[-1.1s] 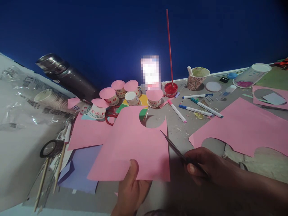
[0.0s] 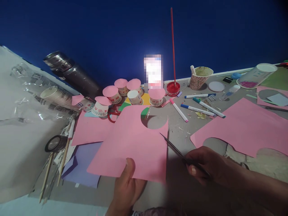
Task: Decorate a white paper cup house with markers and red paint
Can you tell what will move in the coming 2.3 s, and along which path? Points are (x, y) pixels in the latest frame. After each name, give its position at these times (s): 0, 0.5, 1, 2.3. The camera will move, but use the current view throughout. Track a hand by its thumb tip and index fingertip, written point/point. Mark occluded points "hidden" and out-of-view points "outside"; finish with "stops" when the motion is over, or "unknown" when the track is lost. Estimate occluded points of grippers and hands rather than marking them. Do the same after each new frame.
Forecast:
left hand: (127, 156)/(135, 144) (127, 158)/(135, 145) (126, 159)/(132, 146) (127, 162)/(133, 148)
right hand: (185, 171)/(196, 177) (185, 170)/(198, 178) (189, 174)/(199, 180) (189, 178)/(199, 184)

